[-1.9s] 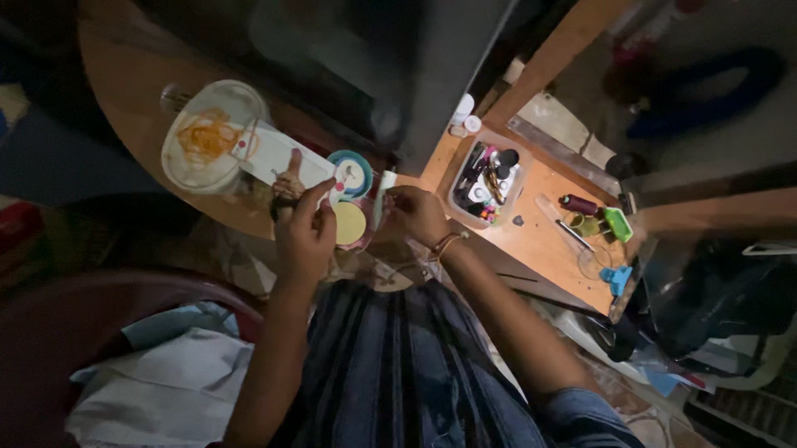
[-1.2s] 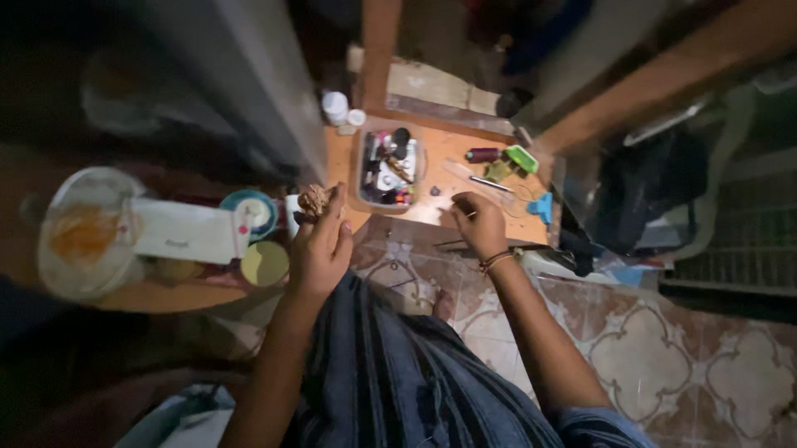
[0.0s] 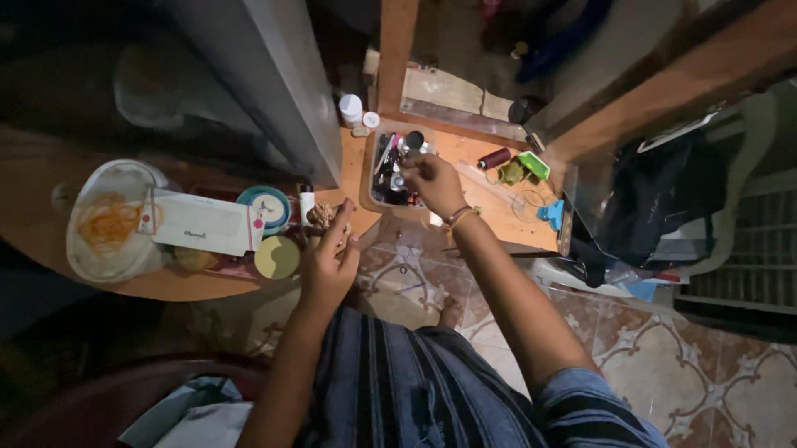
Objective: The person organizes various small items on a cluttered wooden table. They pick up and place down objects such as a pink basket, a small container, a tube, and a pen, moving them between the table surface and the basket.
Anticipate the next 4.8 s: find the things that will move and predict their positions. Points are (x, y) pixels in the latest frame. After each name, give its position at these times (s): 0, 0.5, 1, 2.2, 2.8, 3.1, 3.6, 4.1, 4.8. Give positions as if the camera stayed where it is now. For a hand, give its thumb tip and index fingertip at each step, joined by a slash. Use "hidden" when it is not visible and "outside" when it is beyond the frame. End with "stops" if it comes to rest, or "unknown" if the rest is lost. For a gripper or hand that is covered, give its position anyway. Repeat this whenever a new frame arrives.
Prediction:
bunch of beaded hair ties: (323, 218) (356, 206) (395, 196) (378, 199) (344, 197) (340, 202) hidden hidden (336, 201)
blue hair clip: (552, 214) (552, 214) (552, 214) hidden hidden hidden (400, 167) (396, 176) (396, 176)
olive green hair clip: (512, 172) (512, 172) (512, 172) (512, 172) (503, 175) (499, 177) (448, 162) (396, 146) (396, 146)
left hand: (352, 235)/(349, 202) (391, 229)/(389, 183) (420, 226)/(422, 182) (399, 206)/(401, 186) (372, 204)/(371, 181) (370, 202)/(368, 180) (375, 208)/(373, 183) (374, 214)/(348, 187) (370, 200)/(364, 214)
right hand: (405, 174)/(407, 167) (495, 202)/(500, 195) (491, 192)/(488, 183) (516, 189)/(522, 172) (502, 187)/(511, 179) (512, 172)/(514, 165) (444, 155)/(433, 150) (515, 197)/(515, 189) (502, 178)/(506, 156)

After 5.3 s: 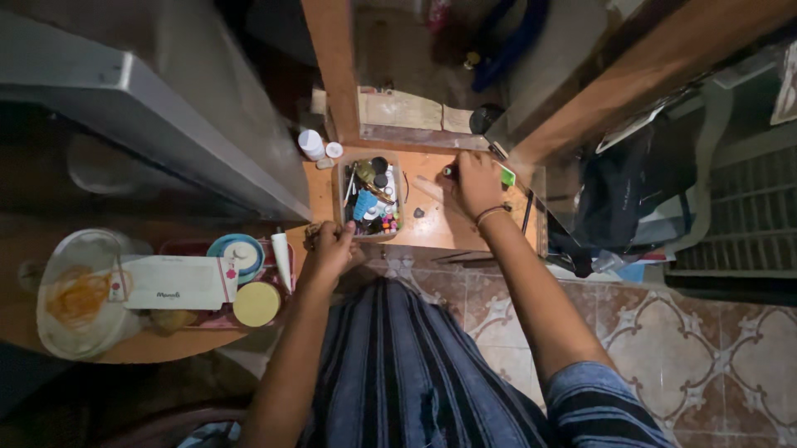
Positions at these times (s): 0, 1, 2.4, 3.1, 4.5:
bunch of beaded hair ties: (314, 234) hidden (325, 206) hidden (301, 219)
maroon thread spool: (451, 171) (394, 191) (402, 188) (392, 201) (395, 201)
left hand: (352, 223)/(347, 232) (341, 229)/(336, 234) (357, 200)/(366, 215) (376, 192)/(384, 189) (339, 217)/(331, 201)
right hand: (443, 180)/(459, 165) (409, 185)/(387, 177) (413, 190)/(402, 166) (410, 201)/(393, 187) (407, 213)/(412, 194)

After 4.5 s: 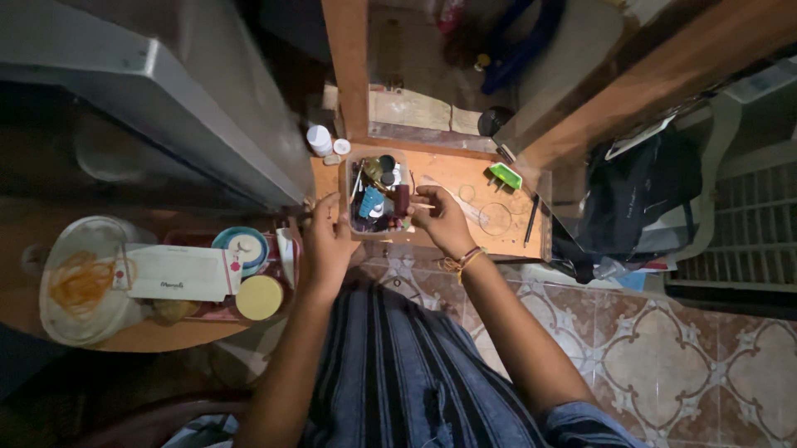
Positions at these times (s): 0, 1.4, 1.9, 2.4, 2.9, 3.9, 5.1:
bunch of beaded hair ties: (308, 214) (368, 168) (413, 80) (424, 152) (341, 184) (105, 255) (378, 149)
maroon thread spool: (401, 199) (490, 160) stops
small clear plastic container: (380, 194) (467, 142) outside outside outside outside outside
pink plastic basket: hidden outside outside outside outside outside (535, 67)
left hand: (345, 213)/(338, 198) (408, 180)/(402, 170) (482, 149)/(470, 40) (441, 166)/(443, 106) (355, 181)/(354, 129) (226, 252)/(128, 186) (402, 164)/(409, 129)
right hand: (412, 212)/(418, 193) (473, 210)/(495, 195) (697, 50)/(778, 1) outside outside outside (619, 175)/(650, 155)

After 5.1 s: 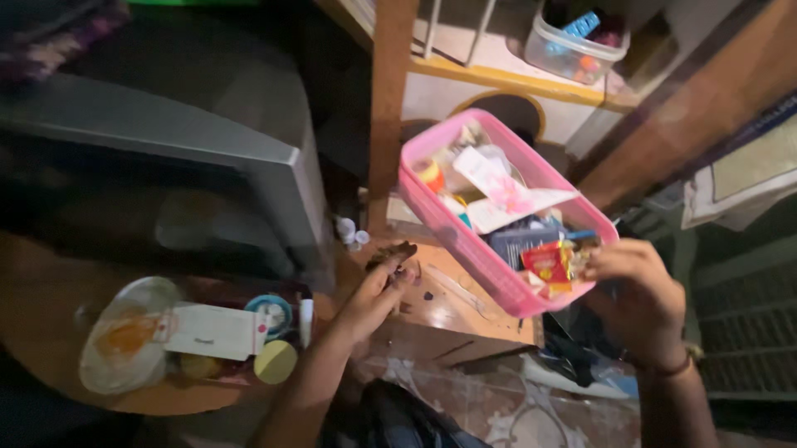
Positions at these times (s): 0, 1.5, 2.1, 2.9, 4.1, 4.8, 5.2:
bunch of beaded hair ties: (391, 263) hidden hidden (347, 331) hidden hidden hidden
pink plastic basket: (504, 212) (388, 312) (394, 302) (394, 293) stops
white and pink tube with teal cap: (489, 178) (391, 294) (468, 258) (464, 271) stops
dark blue packets with white label: (526, 239) (526, 239) (526, 239) (393, 309) (388, 298) (398, 303) (408, 296)
left hand: (410, 275)/(415, 249) (374, 345)/(373, 341) (369, 321)/(367, 315) (365, 324)/(353, 302) (381, 289)/(396, 294) (385, 294)/(405, 292) (387, 287)/(397, 281)
right hand: (574, 287)/(589, 272) (404, 347)/(397, 295) (463, 278)/(473, 266) (405, 320)/(414, 312) (397, 336)/(401, 314) (411, 313)/(420, 289) (422, 302)/(419, 295)

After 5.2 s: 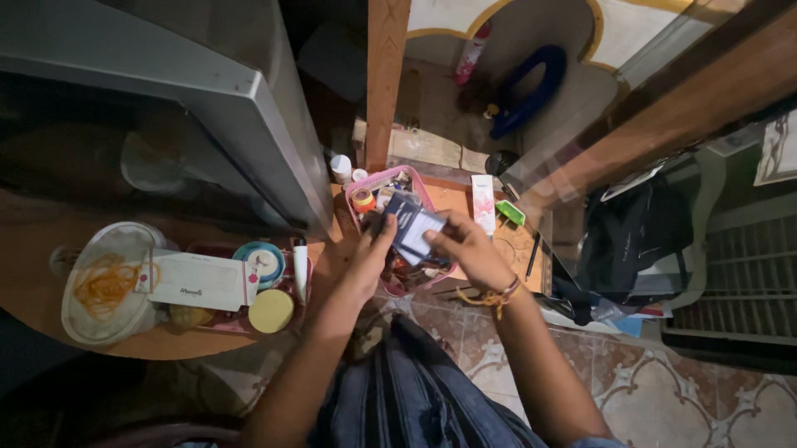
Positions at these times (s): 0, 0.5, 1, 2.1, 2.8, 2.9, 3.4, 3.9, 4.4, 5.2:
bunch of beaded hair ties: hidden (362, 242) (358, 252) (355, 273) (355, 272) (358, 271) (384, 273) (360, 272) (362, 286) (366, 282)
dark blue packets with white label: (415, 233) (486, 220) (522, 256) (511, 246) stops
bunch of green bangles: (399, 232) (399, 232) (399, 232) (409, 234) (411, 212) (411, 206) (399, 241) (358, 235) (365, 248) (371, 248)
left hand: (389, 216)/(401, 208) (359, 219)/(369, 197) (350, 234)/(361, 215) (353, 250)/(365, 235) (350, 249)/(360, 231) (356, 251)/(362, 231) (385, 234)/(399, 241) (358, 238)/(369, 228) (355, 250)/(373, 241) (355, 244)/(380, 240)
right hand: (429, 234)/(426, 225) (507, 217)/(507, 211) (530, 266)/(530, 256) (424, 250)/(421, 246) (416, 223)/(414, 217) (416, 218)/(410, 214) (409, 267)/(400, 259) (429, 243)/(420, 236) (414, 226)/(421, 223) (431, 222)/(427, 208)

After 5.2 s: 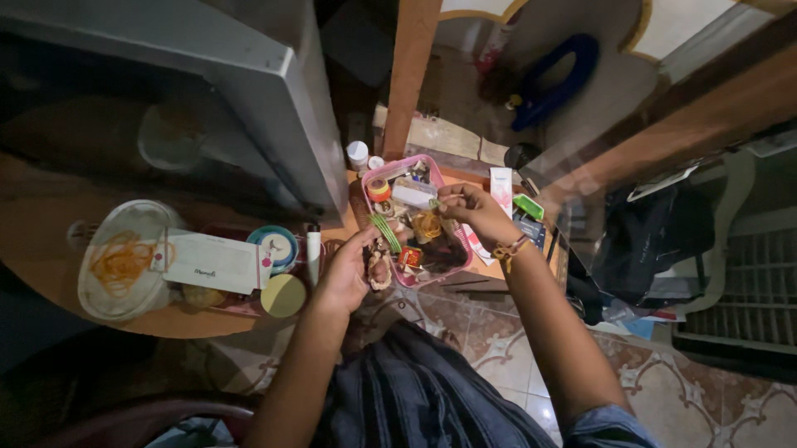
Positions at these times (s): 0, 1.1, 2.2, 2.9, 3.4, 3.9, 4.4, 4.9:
bunch of beaded hair ties: (379, 268) (403, 264) (413, 281) (392, 283) (361, 286) (402, 290) (377, 260) (356, 236)
bunch of green bangles: (386, 233) (416, 223) (434, 233) (405, 219) (371, 227) (412, 247) (418, 253) (463, 220)
left hand: (369, 228)/(394, 225) (421, 232)/(426, 234) (426, 244)/(447, 233) (407, 249)/(417, 223) (374, 254)/(390, 235) (394, 248)/(420, 243) (425, 282)/(423, 275) (372, 255)/(385, 245)
right hand: (446, 210)/(442, 195) (440, 249)/(446, 230) (441, 245)/(428, 233) (468, 216)/(455, 218) (466, 211)/(465, 188) (438, 239)/(422, 241) (424, 252)/(417, 259) (459, 226)/(449, 228)

